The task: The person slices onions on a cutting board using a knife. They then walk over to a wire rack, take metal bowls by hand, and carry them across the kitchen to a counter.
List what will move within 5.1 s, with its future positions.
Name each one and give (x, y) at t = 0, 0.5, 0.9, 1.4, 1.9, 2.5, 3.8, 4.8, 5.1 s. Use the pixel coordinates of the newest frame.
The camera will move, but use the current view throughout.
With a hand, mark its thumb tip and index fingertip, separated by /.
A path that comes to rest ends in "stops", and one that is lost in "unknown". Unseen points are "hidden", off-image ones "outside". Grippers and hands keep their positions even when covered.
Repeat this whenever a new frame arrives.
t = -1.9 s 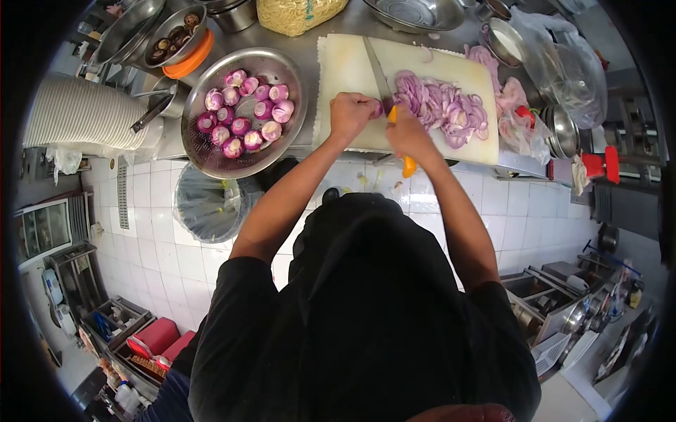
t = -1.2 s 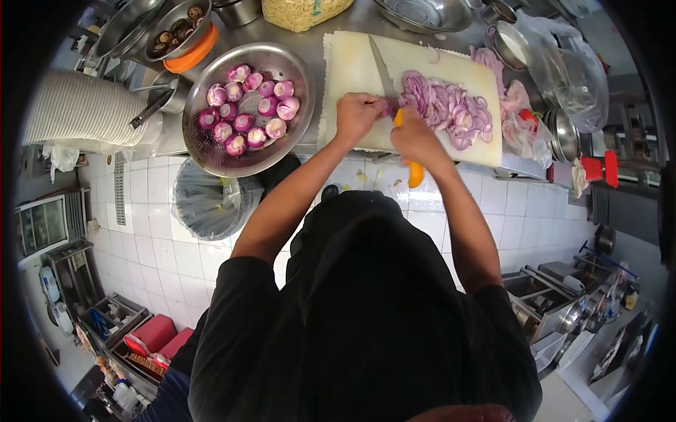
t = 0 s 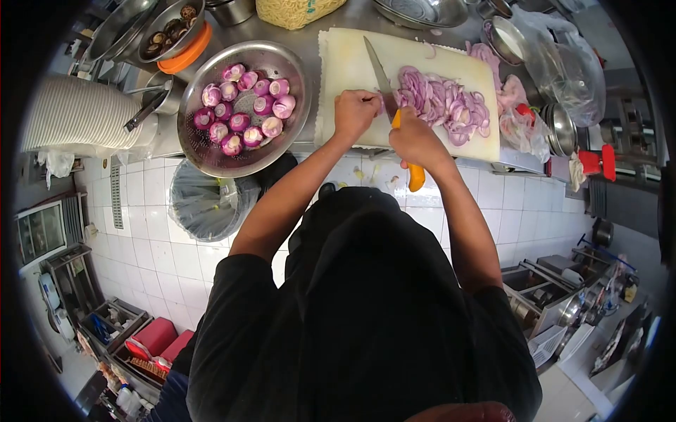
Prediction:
orange-handled knife: (392, 108) (385, 103) (403, 90) (400, 108) (403, 105) (398, 105) (395, 109) (386, 104) (408, 100)
peeled red onion: (211, 96) (211, 96) (211, 96) hidden hidden (203, 97) (375, 101) (373, 104) (386, 95)
left hand: (377, 98)/(377, 102) (376, 99)/(377, 101) (390, 102)/(385, 98) (249, 122)/(239, 108) (233, 90)/(223, 71) (227, 97)/(213, 82) (367, 110)/(365, 96) (375, 112)/(370, 91) (356, 84)/(357, 63)
right hand: (400, 135)/(400, 123) (386, 130)/(392, 123) (403, 114)/(409, 106) (406, 137)/(410, 129) (407, 130)/(412, 123) (400, 138)/(408, 128) (405, 136)/(413, 132) (389, 129)/(397, 126) (406, 122)/(408, 129)

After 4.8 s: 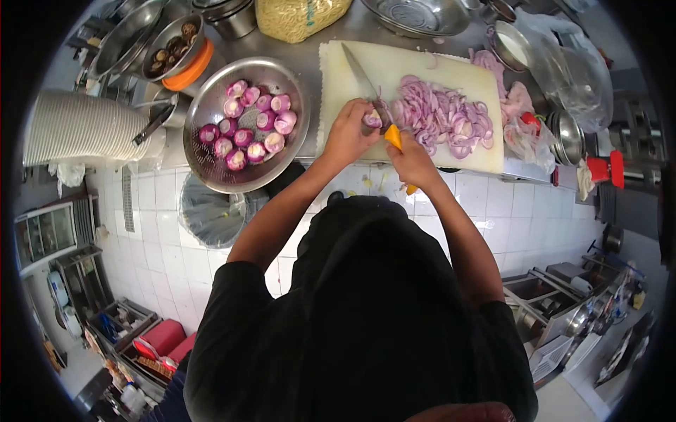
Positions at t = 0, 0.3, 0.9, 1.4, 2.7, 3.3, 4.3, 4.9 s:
orange-handled knife: (386, 118) (406, 115) (400, 135) (410, 128) (397, 111) (395, 121) (397, 111) (403, 129)
peeled red onion: (372, 119) (385, 110) (366, 122) (381, 117) stops
left hand: (374, 127)/(369, 106) (356, 98)/(355, 77) (363, 127)/(362, 115) (383, 119)/(383, 110) (381, 114)/(382, 109) (380, 114)/(380, 110) (381, 113)/(383, 109) (381, 110)/(379, 118)
right hand: (389, 143)/(398, 140) (405, 137)/(408, 144) (401, 157)/(406, 161) (415, 155)/(422, 137) (399, 130)/(406, 101) (397, 146)/(405, 112) (401, 132)/(408, 102) (407, 154)/(411, 116)

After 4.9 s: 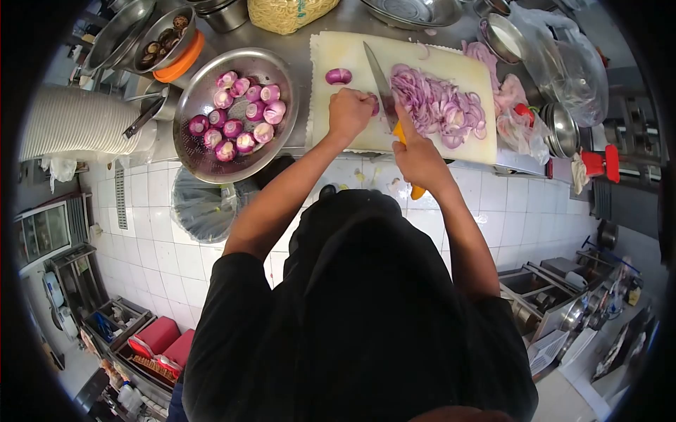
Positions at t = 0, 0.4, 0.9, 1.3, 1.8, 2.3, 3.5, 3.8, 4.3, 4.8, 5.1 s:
orange-handled knife: (393, 117) (384, 108) (384, 111) (389, 113) (386, 104) (379, 107) (378, 106) (390, 98) (388, 114) (391, 118) (383, 112)
red onion half: (338, 76) (338, 76) (338, 76) (338, 76) (338, 76) (338, 76) (338, 76) (338, 76) (350, 83) (365, 101) (367, 99)
left hand: (371, 99)/(369, 107) (371, 98)/(370, 98) (372, 99)/(370, 100) (373, 98)/(370, 100) (371, 97)/(370, 99) (371, 96)/(370, 100) (371, 97)/(371, 99) (377, 100)/(377, 100) (356, 88)/(354, 75) (368, 102)/(364, 91) (367, 102)/(365, 90)
right hand: (397, 142)/(402, 104) (386, 137)/(394, 102) (386, 141)/(393, 103) (391, 138)/(396, 99) (387, 125)/(393, 90) (382, 130)/(388, 95) (380, 131)/(388, 95) (390, 119)/(398, 91) (390, 137)/(399, 105) (394, 144)/(398, 109) (385, 139)/(390, 104)

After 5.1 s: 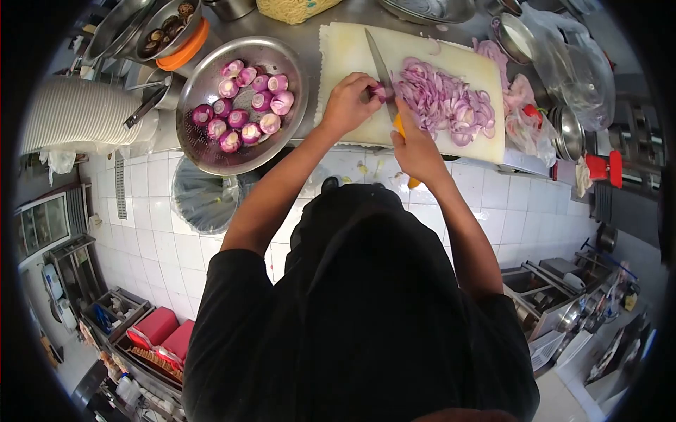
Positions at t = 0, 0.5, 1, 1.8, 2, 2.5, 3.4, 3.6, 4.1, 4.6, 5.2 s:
orange-handled knife: (394, 107) (402, 111) (399, 95) (402, 106) (406, 111) (402, 112) (392, 113) (382, 95) (383, 103) (389, 112) (390, 113)
right hand: (395, 134)/(401, 98) (406, 135)/(407, 95) (403, 118)/(404, 85) (407, 130)/(407, 93) (414, 140)/(411, 102) (407, 138)/(410, 99) (395, 134)/(400, 94) (384, 118)/(390, 82) (383, 131)/(389, 93) (392, 137)/(396, 96) (393, 139)/(396, 97)

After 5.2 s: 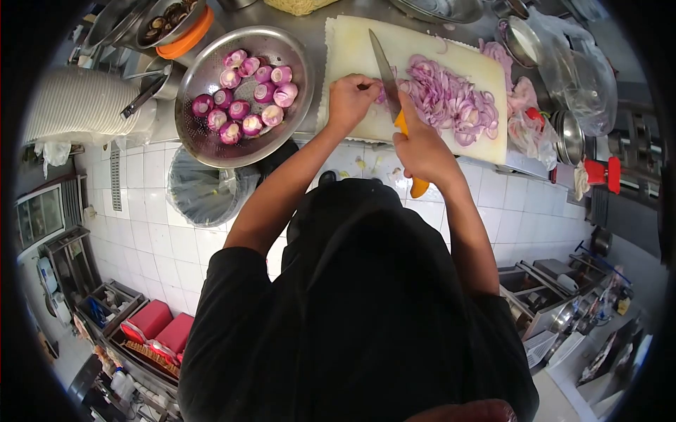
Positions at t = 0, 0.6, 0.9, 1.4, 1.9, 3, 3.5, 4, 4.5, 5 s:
orange-handled knife: (397, 110) (396, 92) (397, 116) (396, 95) (383, 100) (388, 106) (385, 89) (376, 116) (411, 97) (402, 98)
left hand: (378, 85)/(376, 85) (378, 85)/(377, 84) (379, 84)/(376, 85) (377, 86)/(375, 84) (375, 85)/(376, 84) (375, 85)/(375, 83) (379, 86)/(378, 82) (350, 122)/(347, 111) (249, 107)/(236, 87) (265, 87)/(254, 66)
right hand: (399, 136)/(403, 94) (399, 117)/(404, 80) (401, 144)/(406, 101) (398, 120)/(402, 82) (387, 127)/(394, 88) (388, 132)/(397, 95) (384, 111)/(393, 76) (381, 146)/(386, 108) (413, 123)/(418, 90) (403, 123)/(414, 114)

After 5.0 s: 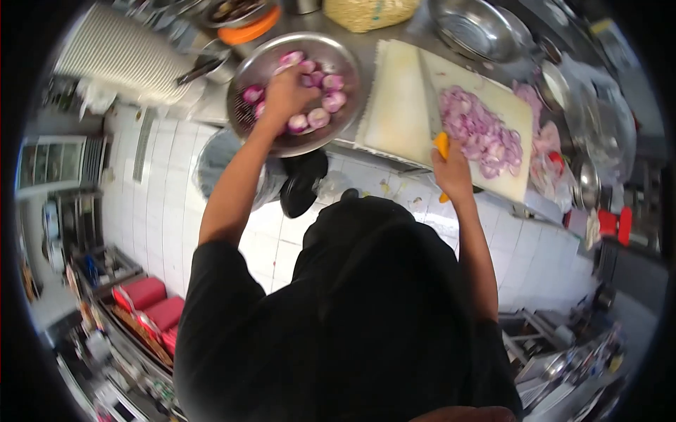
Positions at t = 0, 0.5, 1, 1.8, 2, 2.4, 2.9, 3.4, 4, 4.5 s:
orange-handled knife: (438, 124) (444, 126) (432, 125) (464, 131) (468, 136) (444, 137) (441, 135) (434, 116) (441, 121) (442, 126)
peeled red onion: (306, 93) (419, 116) (414, 117) (438, 115) (437, 114) (423, 124) (425, 118) stops
left hand: (317, 90)/(310, 69) (419, 125)/(418, 107) (413, 119)/(414, 111) (423, 107)/(428, 91) (434, 118)/(437, 106) (421, 134)/(424, 126) (423, 121)/(425, 114) stops
right hand: (436, 148)/(447, 141) (443, 148)/(452, 150) (432, 150)/(441, 147) (460, 153)/(463, 156) (463, 160)/(466, 163) (443, 158)/(448, 157) (440, 154)/(448, 153) (430, 137)/(438, 133) (438, 142)/(444, 138) (440, 146)/(448, 139)

